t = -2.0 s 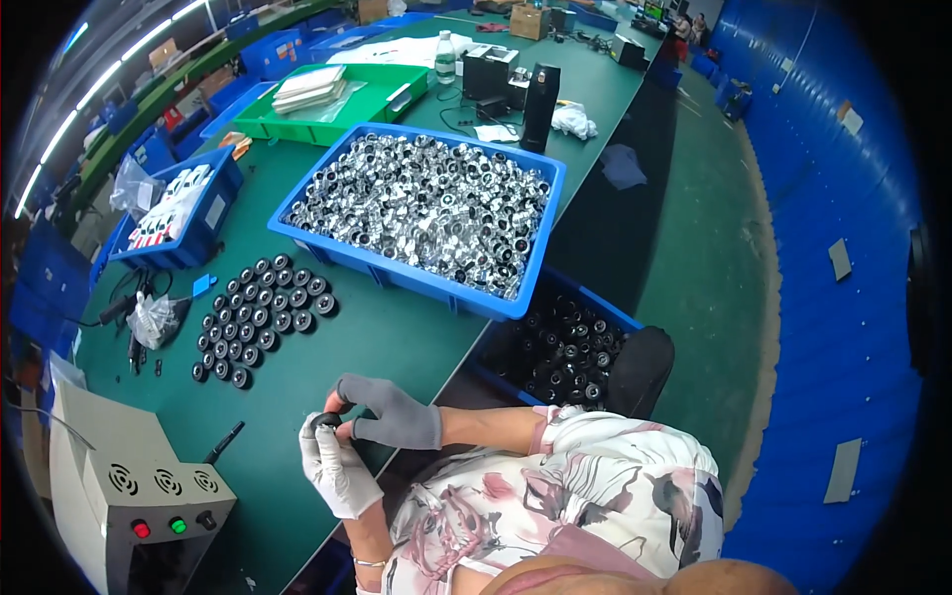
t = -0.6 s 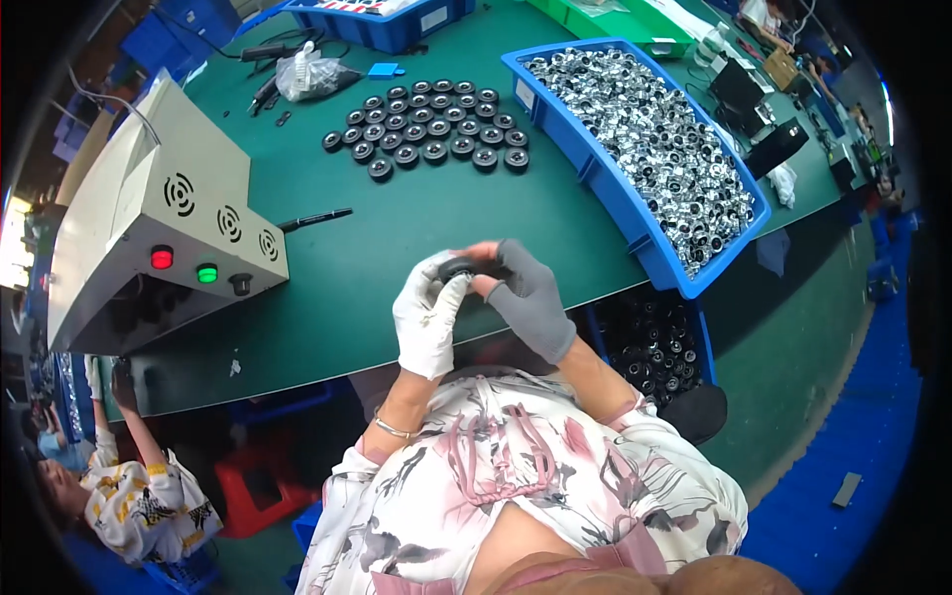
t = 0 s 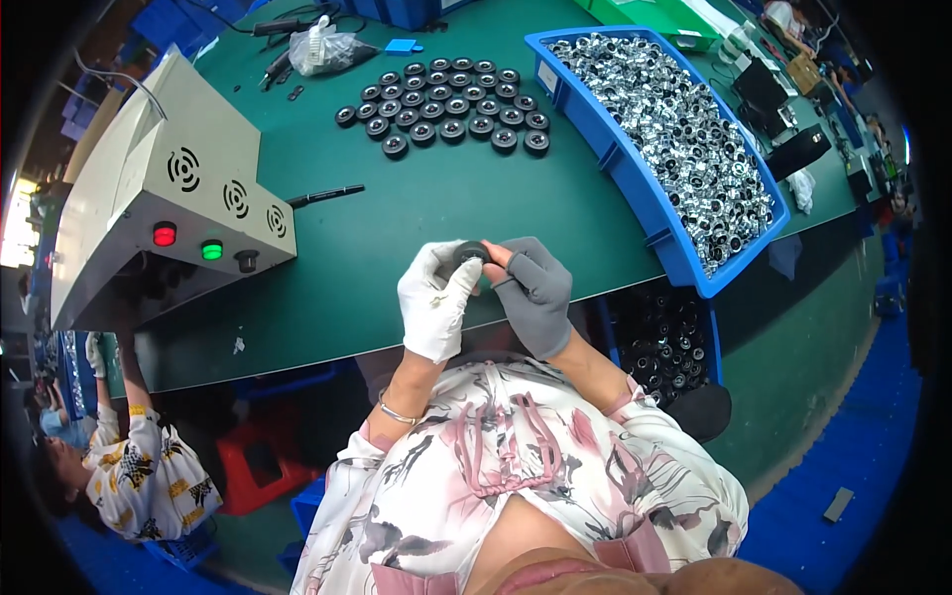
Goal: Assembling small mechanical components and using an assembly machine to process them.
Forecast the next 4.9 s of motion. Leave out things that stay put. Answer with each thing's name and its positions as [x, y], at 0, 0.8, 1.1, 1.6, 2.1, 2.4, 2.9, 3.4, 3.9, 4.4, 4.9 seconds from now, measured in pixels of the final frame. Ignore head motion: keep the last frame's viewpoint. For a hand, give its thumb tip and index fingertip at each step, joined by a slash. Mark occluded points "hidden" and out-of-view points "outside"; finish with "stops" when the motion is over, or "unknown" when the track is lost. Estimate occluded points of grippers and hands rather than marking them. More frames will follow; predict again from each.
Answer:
black round wheel-like part with metal center: [472, 254] [460, 256] [461, 261] [464, 250] [469, 256] [469, 247] [467, 248] [468, 249] [488, 258] stops
left hand: [476, 264]/[468, 249] [469, 262]/[464, 248] [467, 266]/[464, 250] [464, 263]/[438, 224] [461, 264]/[455, 234] [476, 253]/[470, 240] [471, 255]/[462, 238] [455, 253]/[463, 239] [463, 253]/[480, 258] [459, 246]/[494, 250] [481, 260]/[481, 250]
right hand: [492, 269]/[487, 244] [481, 263]/[468, 243] [485, 270]/[471, 248] [485, 257]/[469, 232] [479, 278]/[470, 233] [485, 262]/[480, 236] [488, 259]/[480, 235] [487, 253]/[475, 231] [484, 281]/[485, 237] [479, 289]/[483, 241] [495, 280]/[497, 234]

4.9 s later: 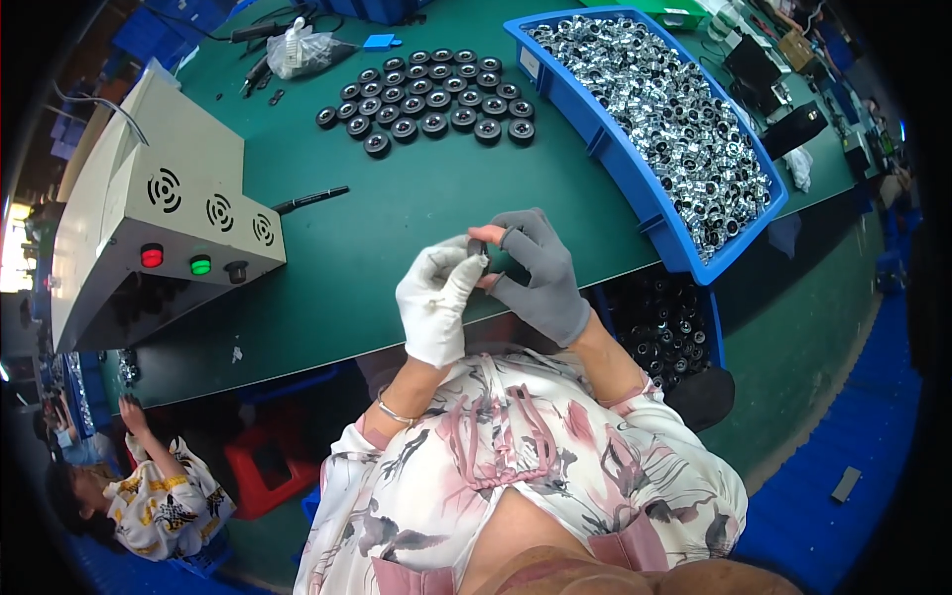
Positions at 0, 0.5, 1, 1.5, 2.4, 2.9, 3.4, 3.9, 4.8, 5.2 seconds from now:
black round wheel-like part with metal center: [478, 254] [511, 247] [508, 248] [505, 241] [488, 258] [484, 257] [480, 252] [479, 259] [482, 242] [478, 246]
left hand: [468, 257]/[469, 245] [459, 267]/[461, 246] [468, 272]/[470, 252] [464, 269]/[468, 253] [474, 273]/[465, 249] [464, 251]/[481, 233] [457, 244]/[488, 240] [451, 242]/[488, 244] [477, 249]/[486, 234] [482, 248]/[472, 237]
right hand: [483, 276]/[483, 229] [542, 255]/[486, 234] [533, 264]/[492, 229] [527, 253]/[492, 218] [491, 275]/[486, 240] [485, 271]/[476, 231] [481, 274]/[479, 231] [474, 279]/[478, 239] [494, 255]/[481, 230] [498, 254]/[495, 237]

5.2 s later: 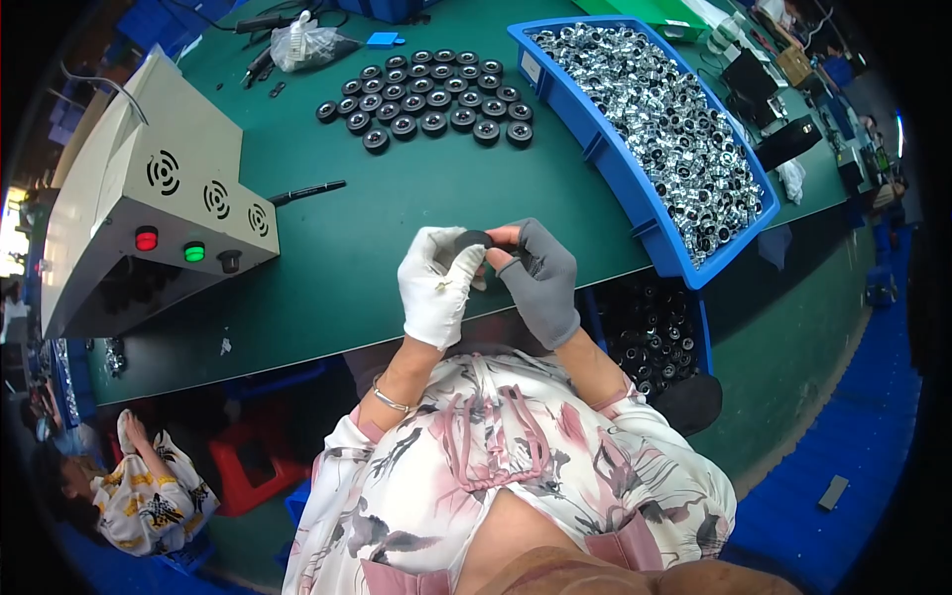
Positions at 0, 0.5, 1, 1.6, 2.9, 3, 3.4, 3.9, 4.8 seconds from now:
left hand: [477, 246]/[467, 235] [477, 251]/[467, 241] [475, 234]/[467, 226] [460, 246]/[454, 231] [445, 243]/[450, 216] [461, 247]/[461, 230] [446, 234]/[460, 235] [474, 245]/[490, 243] [481, 242]/[488, 232]
right hand: [493, 253]/[491, 236] [492, 258]/[493, 239] [488, 251]/[493, 231] [483, 248]/[486, 229] [474, 259]/[478, 245] [485, 248]/[487, 234] [480, 250]/[478, 220] [497, 262]/[502, 237] [491, 261]/[500, 232]

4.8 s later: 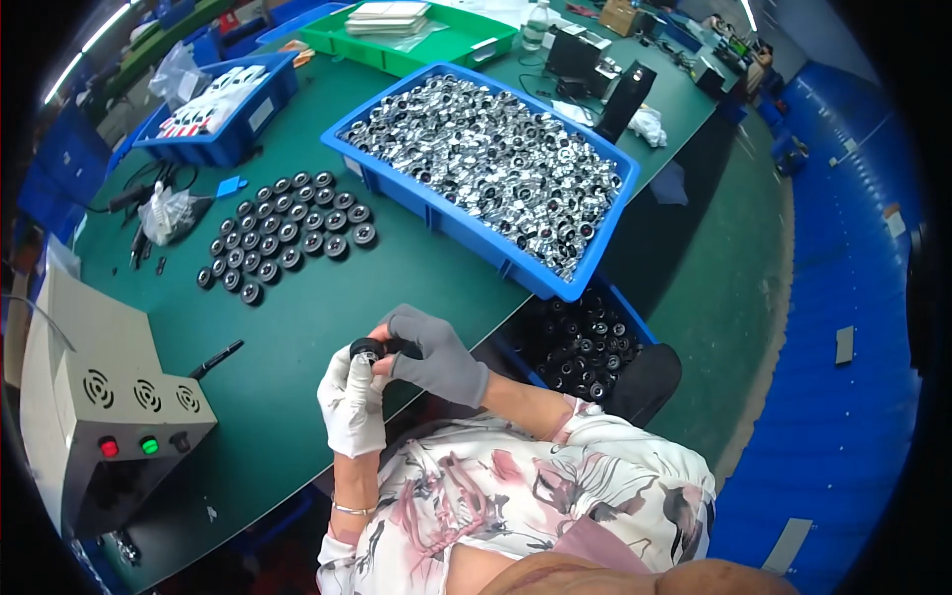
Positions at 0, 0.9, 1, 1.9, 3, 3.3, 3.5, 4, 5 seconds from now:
black round wheel-like part with metal center: [367, 351] [366, 359] [367, 356] [357, 375] [360, 366] [363, 363] stops
left hand: [362, 355]/[367, 342] [360, 360]/[360, 356] [356, 357]/[358, 349] [361, 370]/[343, 367] [370, 362]/[350, 361] [362, 366]/[350, 353] [353, 368]/[357, 354] [365, 368]/[368, 354] [350, 358]/[360, 347]
right hand: [377, 367]/[376, 339] [374, 379]/[373, 362] [375, 371]/[373, 354] [380, 379]/[365, 362] [382, 360]/[368, 349] [382, 355]/[367, 344] [383, 354]/[368, 348] [390, 362]/[371, 348] [391, 360]/[376, 339]

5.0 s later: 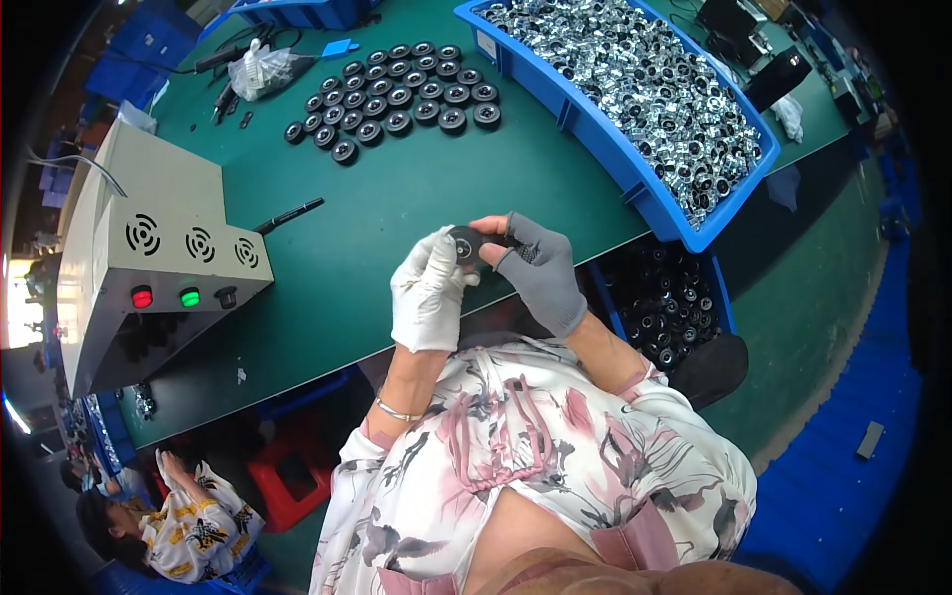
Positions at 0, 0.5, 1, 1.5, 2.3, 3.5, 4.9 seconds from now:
black round wheel-like part with metal center: [464, 245] [471, 252] [475, 255] [477, 244] [485, 250] stops
left hand: [443, 238]/[456, 230] [449, 253]/[463, 253] [454, 252]/[473, 252] [465, 244]/[459, 229] [472, 244]/[470, 228] [445, 235]/[486, 229] [459, 249]/[469, 234]
right hand: [489, 251]/[477, 225] [472, 274]/[466, 227] [477, 274]/[465, 231] [496, 249]/[492, 239] [486, 275]/[478, 231] [478, 268]/[475, 230] [482, 277]/[484, 233]

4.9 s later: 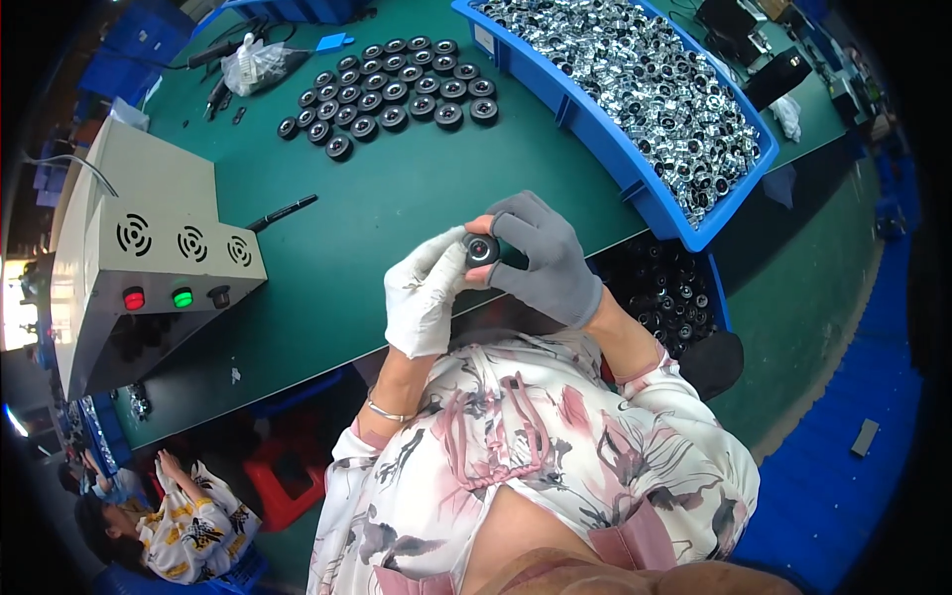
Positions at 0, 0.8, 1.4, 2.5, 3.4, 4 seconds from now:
black round wheel-like part with metal center: [479, 250] [487, 246] [485, 254] [483, 270] [488, 265] [492, 245]
left hand: [455, 247]/[465, 232] [455, 247]/[482, 237] [455, 248]/[484, 239] [446, 261]/[493, 251] [454, 260]/[501, 247] [482, 253]/[473, 228]
right hand: [479, 275]/[481, 231] [484, 273]/[482, 223] [481, 279]/[479, 232] [478, 289]/[477, 250] [484, 287]/[480, 239] [513, 247]/[491, 223]

